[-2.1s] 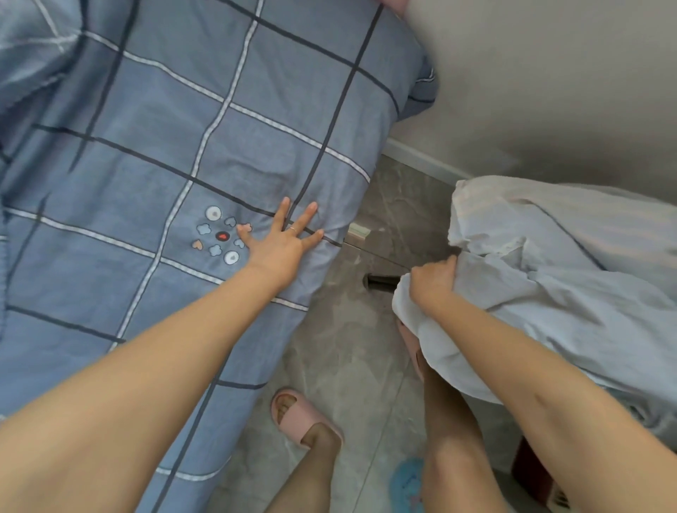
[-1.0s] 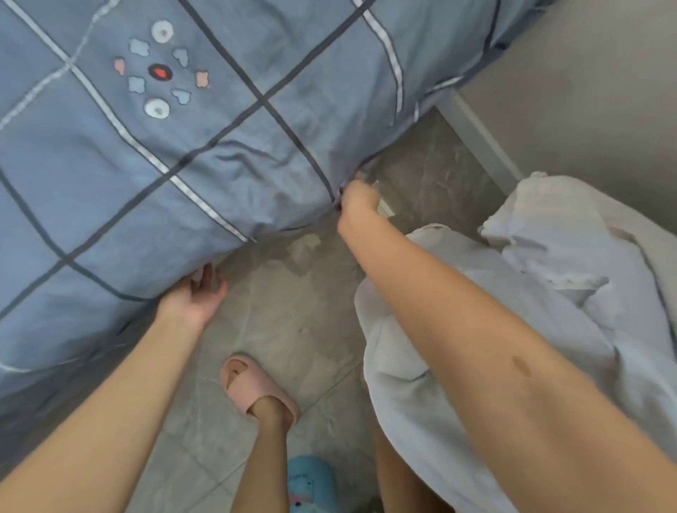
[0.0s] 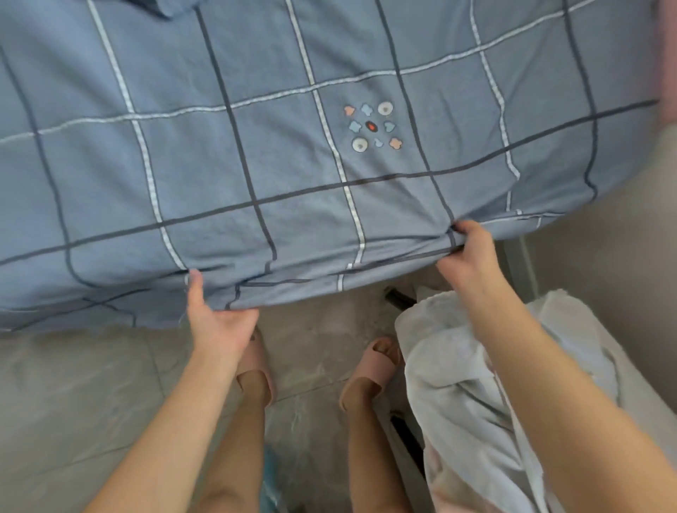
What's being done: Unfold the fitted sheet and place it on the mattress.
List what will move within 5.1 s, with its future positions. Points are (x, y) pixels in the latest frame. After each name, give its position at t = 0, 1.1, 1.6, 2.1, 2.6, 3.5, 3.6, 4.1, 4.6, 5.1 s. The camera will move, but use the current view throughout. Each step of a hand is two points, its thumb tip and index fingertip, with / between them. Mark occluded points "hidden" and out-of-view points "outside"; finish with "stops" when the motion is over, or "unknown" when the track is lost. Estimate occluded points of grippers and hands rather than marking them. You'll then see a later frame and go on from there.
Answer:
blue grid-patterned bed sheet: (296, 159) (290, 151) (367, 77) (421, 56) (426, 68) (425, 56) (417, 64) (382, 61) (272, 89) (40, 107)
left hand: (208, 263)/(232, 254) (309, 245)/(254, 235) (436, 213)/(437, 147) (452, 203)/(440, 145) (405, 221)/(424, 214) (422, 207)/(407, 136) (419, 210)/(395, 124) (385, 244)/(383, 169) (157, 281)/(137, 227) (62, 316)/(49, 298)
right hand: (449, 216)/(437, 206) (537, 198)/(574, 201) (620, 143)/(632, 148) outside (627, 147)/(640, 146) (521, 170)/(501, 137) (524, 151)/(509, 118) (543, 146)/(565, 94) (332, 251)/(326, 204) (166, 291)/(146, 280)

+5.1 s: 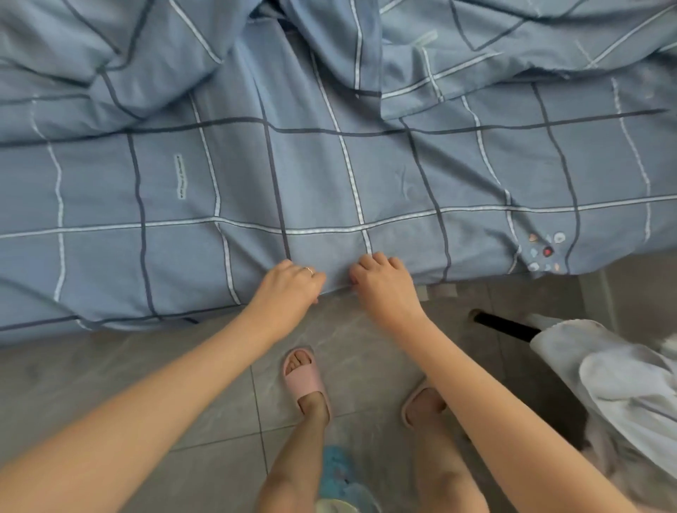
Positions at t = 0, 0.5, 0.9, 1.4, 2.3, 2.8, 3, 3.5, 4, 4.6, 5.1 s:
blue grid-patterned bed sheet: (317, 148) (296, 168) (250, 146) (136, 158) outside outside outside outside outside outside outside
left hand: (294, 317)/(303, 302) (242, 316)/(259, 272) (160, 323)/(163, 308) (139, 356)/(132, 331) outside outside outside outside outside outside outside
right hand: (371, 303)/(366, 294) (350, 297)/(339, 284) (246, 299)/(244, 267) (209, 313)/(212, 310) outside outside outside outside outside outside outside

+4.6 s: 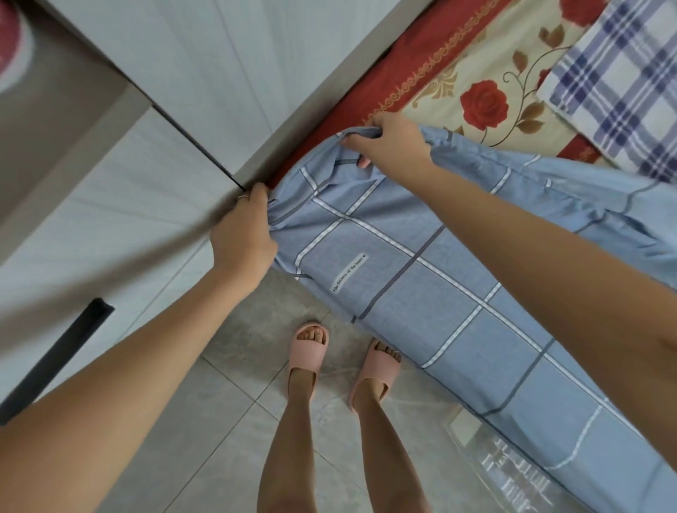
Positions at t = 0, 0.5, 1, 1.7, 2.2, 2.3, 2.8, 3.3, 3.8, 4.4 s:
blue grid-patterned bed sheet: (487, 296) (529, 280) (603, 334) (624, 366) (652, 382) (668, 395) outside (657, 391) outside outside
left hand: (253, 229)/(259, 200) (377, 301)/(396, 252) (450, 381)/(470, 345) (458, 367)/(464, 376) (492, 413)/(506, 400) (507, 418)/(514, 414) (517, 435)/(517, 439) (426, 362)/(499, 343) (563, 473)/(611, 413) (550, 472)/(600, 415)
right hand: (342, 134)/(366, 143) (431, 338)/(455, 302) (563, 484)/(583, 452) (567, 481)/(560, 476) outside outside outside outside outside outside

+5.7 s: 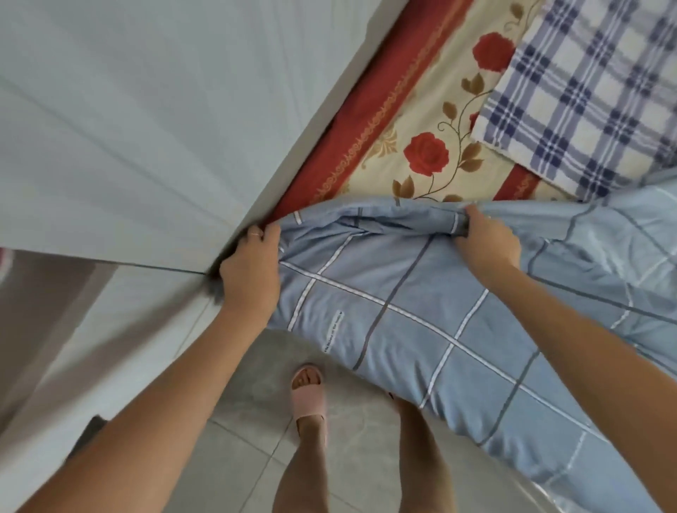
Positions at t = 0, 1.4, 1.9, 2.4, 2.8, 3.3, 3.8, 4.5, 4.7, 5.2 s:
blue grid-patterned bed sheet: (487, 317) (446, 275) (446, 282) (448, 292) (445, 288) (433, 283) (436, 282) (433, 282) (437, 283) (437, 286)
left hand: (264, 254)/(269, 227) (235, 296)/(218, 285) (272, 295)/(258, 297) (252, 293)/(207, 304) (344, 299)/(314, 268) (305, 263)/(246, 260) (311, 289)/(259, 276) (275, 294)/(270, 303) (266, 295)/(273, 312) (232, 326)/(230, 330)
right hand: (468, 233)/(472, 207) (307, 180)/(302, 170) (304, 235)/(282, 196) (291, 248)/(272, 203) (363, 303)/(319, 275) (318, 264)/(280, 220) (338, 254)/(288, 227) (325, 256)/(314, 228) (318, 262)/(297, 226) (288, 244)/(293, 210)

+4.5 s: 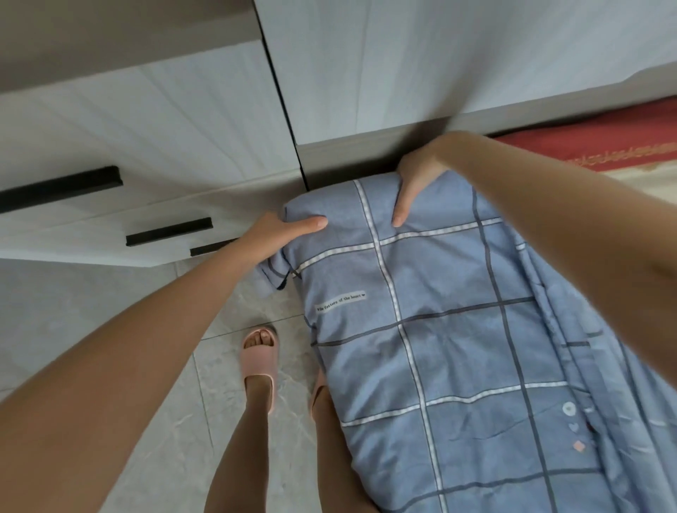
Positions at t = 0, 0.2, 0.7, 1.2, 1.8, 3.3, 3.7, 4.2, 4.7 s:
blue grid-patterned bed sheet: (465, 338) (466, 343) (465, 346) (461, 352) (508, 458) outside outside outside outside
left hand: (329, 220)/(313, 226) (320, 215)/(307, 236) (268, 214)/(262, 217) (352, 236)/(351, 192) (273, 475)/(275, 439) outside outside outside outside
right hand: (396, 230)/(405, 203) (383, 231)/(391, 189) (376, 192)/(404, 171) (404, 201)/(423, 163) outside outside outside outside outside

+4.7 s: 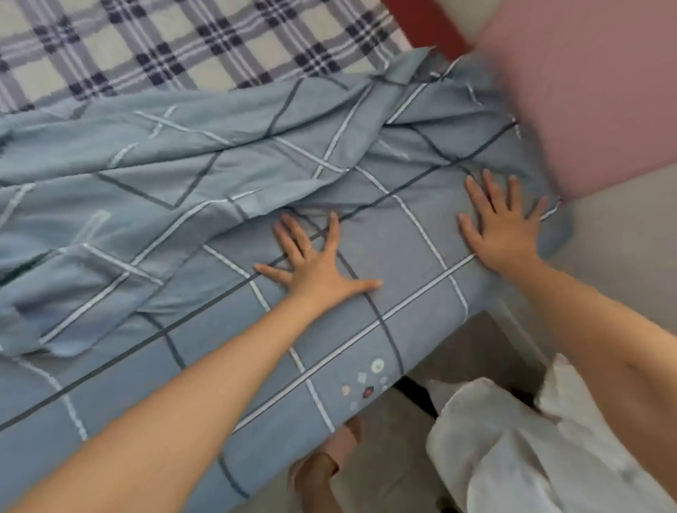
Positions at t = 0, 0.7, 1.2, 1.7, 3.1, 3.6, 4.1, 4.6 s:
blue grid-patterned bed sheet: (254, 264) (354, 227) (332, 209) (341, 156) (419, 193) (419, 189) (424, 185) (416, 175)
left hand: (381, 281)/(328, 208) (404, 180)/(401, 136) (291, 74)/(295, 71) outside (501, 116)/(478, 108) (493, 116)/(463, 108) (508, 90)/(473, 88) (496, 98)/(489, 79)
right hand: (461, 215)/(470, 181) (513, 142)/(534, 137) (480, 68)/(472, 70) (486, 59)/(495, 55) (533, 171)/(534, 191) (557, 194)/(547, 218) (568, 192)/(582, 196) (556, 185)/(590, 175)

